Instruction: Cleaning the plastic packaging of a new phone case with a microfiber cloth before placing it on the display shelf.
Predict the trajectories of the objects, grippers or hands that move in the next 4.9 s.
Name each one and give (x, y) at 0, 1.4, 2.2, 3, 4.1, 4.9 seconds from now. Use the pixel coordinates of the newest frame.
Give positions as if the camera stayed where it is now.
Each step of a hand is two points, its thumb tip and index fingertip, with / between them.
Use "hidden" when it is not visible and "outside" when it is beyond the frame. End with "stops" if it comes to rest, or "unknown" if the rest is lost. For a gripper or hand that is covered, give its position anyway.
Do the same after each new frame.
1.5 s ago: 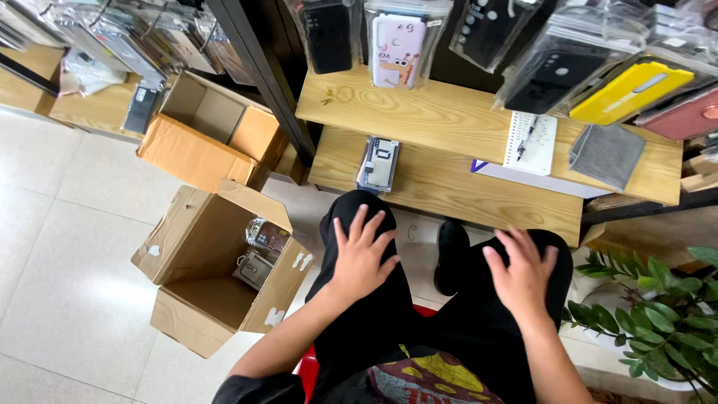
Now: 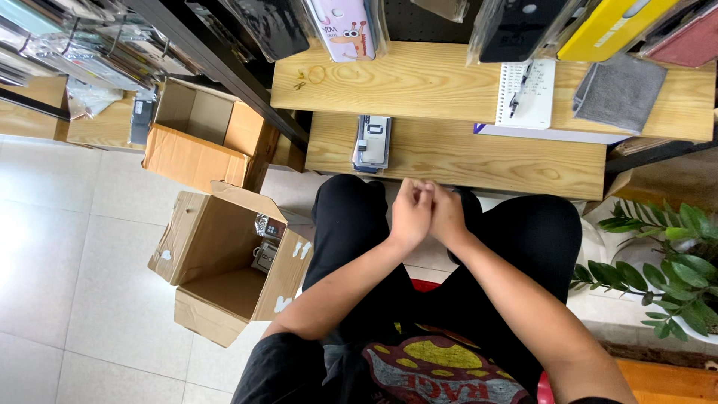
clear phone case in plastic box: (374, 141) (395, 114) (441, 154) (415, 53) (387, 90) (361, 88)
stack of boxed phone cases: (370, 148) (391, 121) (434, 157) (414, 66) (385, 96) (363, 95)
left hand: (429, 186)/(424, 192) (536, 211)/(533, 191) (408, 137)/(385, 113) (414, 93)/(392, 51) (389, 83)/(367, 77) (380, 90)/(339, 64)
right hand: (417, 197)/(421, 193) (390, 128)/(400, 138) (443, 215)/(451, 202) (403, 94)/(412, 81) (386, 102)/(393, 96) (373, 117)/(379, 89)

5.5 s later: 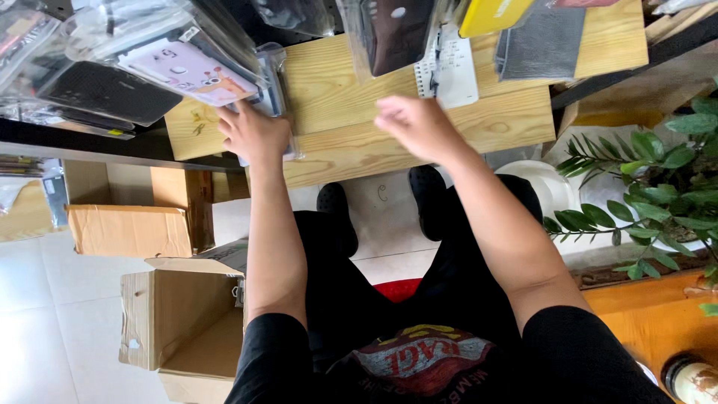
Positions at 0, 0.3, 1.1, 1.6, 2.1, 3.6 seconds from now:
gray microfiber cloth: (541, 43) (541, 43) (529, 97) (398, 198) (367, 213) (409, 254)
left hand: (289, 121)/(243, 101) (311, 115)/(260, 89) (365, 261)/(361, 248) (390, 214)/(391, 211) (346, 200)/(349, 201) (308, 281)/(338, 250)
right hand: (379, 116)/(377, 108) (565, 46)/(571, 50) (528, 98)/(538, 103) (402, 176)/(409, 178) (379, 211)/(376, 186) (478, 214)/(444, 229)

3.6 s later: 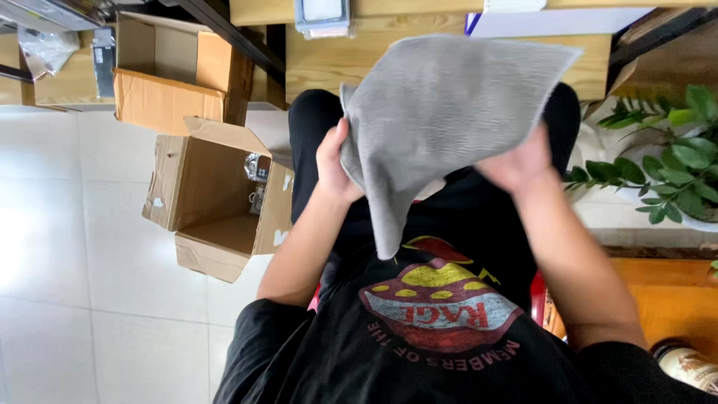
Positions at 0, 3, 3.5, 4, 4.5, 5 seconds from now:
gray microfiber cloth: (443, 118) outside (434, 89) (416, 88) (417, 86) (412, 94)
left hand: (342, 127)/(375, 108) (150, 12)/(155, 9) (363, 65)/(360, 77) (415, 87)/(411, 82) (412, 93)/(408, 83) (406, 98)/(403, 88)
right hand: (520, 86)/(484, 94) outside (510, 51)/(513, 57) (419, 89)/(422, 82) (416, 97)/(413, 90) (420, 99)/(423, 84)

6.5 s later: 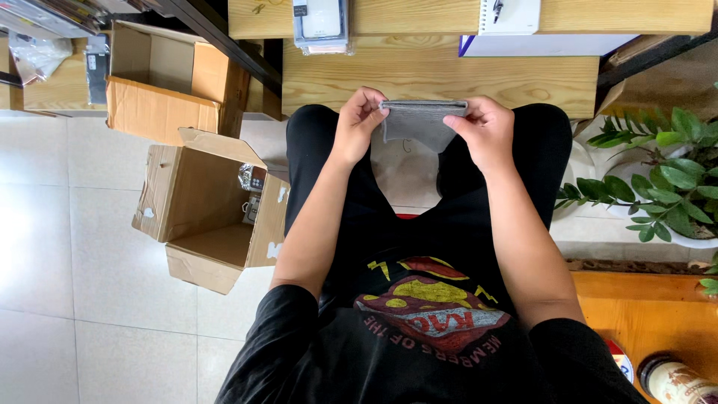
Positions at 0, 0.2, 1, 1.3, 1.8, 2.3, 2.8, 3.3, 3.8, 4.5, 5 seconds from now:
clear phone case in plastic box: (321, 13) (321, 13) (321, 13) (321, 13) (321, 13) (322, 5) (408, 44) (401, 80) (399, 95) (396, 175) (373, 135)
gray microfiber cloth: (423, 120) (427, 123) (409, 134) (420, 121) (408, 73) (437, 65) (449, 69) (446, 62) (426, 46) (407, 129) (395, 200)
left hand: (386, 108)/(384, 103) (390, 119)/(387, 112) (406, 117)/(401, 114) (379, 90)/(377, 95) (380, 42)/(370, 43) (327, 35)/(320, 55) (415, 100)/(398, 83) (371, 79)/(411, 69) (382, 91)/(413, 83) (372, 150)/(410, 178) (333, 122)/(396, 100)
right hand: (445, 116)/(460, 106) (459, 109)/(461, 112) (420, 139)/(430, 136) (465, 120)/(461, 109) (444, 27)/(418, 37) (468, 20)/(458, 39) (451, 36)/(441, 47) (426, 63)/(426, 53) (415, 78)/(416, 45) (374, 197)/(369, 138) (381, 242)/(369, 205)

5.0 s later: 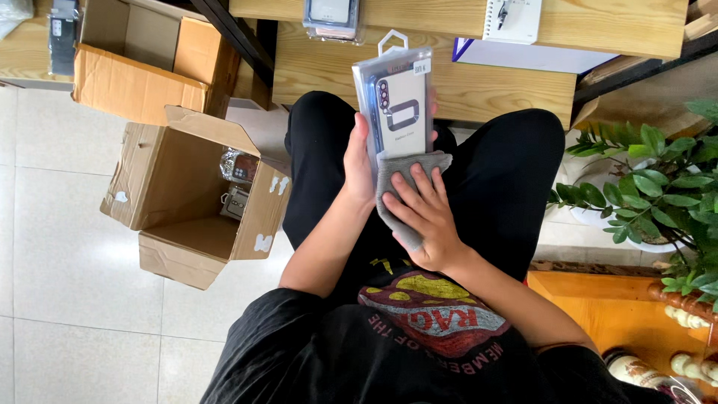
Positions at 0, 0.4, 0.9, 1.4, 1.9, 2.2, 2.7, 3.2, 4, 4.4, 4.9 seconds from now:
clear phone case in plastic box: (397, 121) (402, 129) (406, 146) (398, 145) (385, 132) (361, 125) (392, 141) (403, 152) (384, 129) (393, 158) (371, 125)
gray microfiber cloth: (408, 191) (481, 141) (421, 123) (414, 142) (393, 162) (385, 193) (467, 134) (403, 151) (494, 163) (418, 96) (401, 171)
left hand: (353, 107)/(416, 90) (393, 128)/(395, 79) (407, 143)/(405, 99) (394, 133)/(389, 93) (388, 122)/(367, 84) (343, 102)/(339, 74) (351, 122)/(397, 115) (352, 126)/(401, 129) (342, 119)/(396, 85) (357, 140)/(400, 121) (320, 108)/(388, 80)
right hand: (392, 232)/(382, 195) (503, 166)/(491, 134) (415, 168)/(423, 110) (407, 180)/(410, 135) (385, 192)/(385, 153) (386, 218)/(374, 191) (465, 192)/(458, 129) (366, 211)/(358, 163) (506, 184)/(502, 142) (396, 156)/(397, 99) (391, 209)/(389, 168)

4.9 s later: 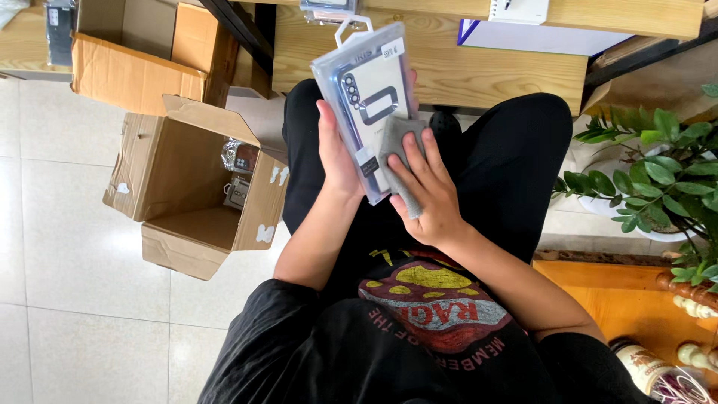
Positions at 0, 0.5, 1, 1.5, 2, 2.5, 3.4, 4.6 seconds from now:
clear phone case in plastic box: (369, 112) (371, 104) (398, 140) (357, 108) (348, 112) (419, 153) (335, 117) (339, 121)
gray microfiber cloth: (402, 159) (474, 132) (454, 122) (443, 190) (442, 196) (480, 121) (436, 173) (430, 144)
left hand: (317, 95)/(387, 65) (310, 79)/(363, 61) (346, 116)/(369, 89) (297, 98)/(333, 72) (292, 128)/(343, 55) (384, 200)/(427, 118) (279, 107)/(318, 64) (283, 122)/(321, 73)
right hand: (392, 199)/(389, 157) (495, 123)/(485, 113) (452, 163)/(451, 112) (442, 205)/(434, 172) (463, 193)/(448, 174) (484, 148)/(491, 103) (471, 163)/(462, 148) (440, 157)/(432, 119)

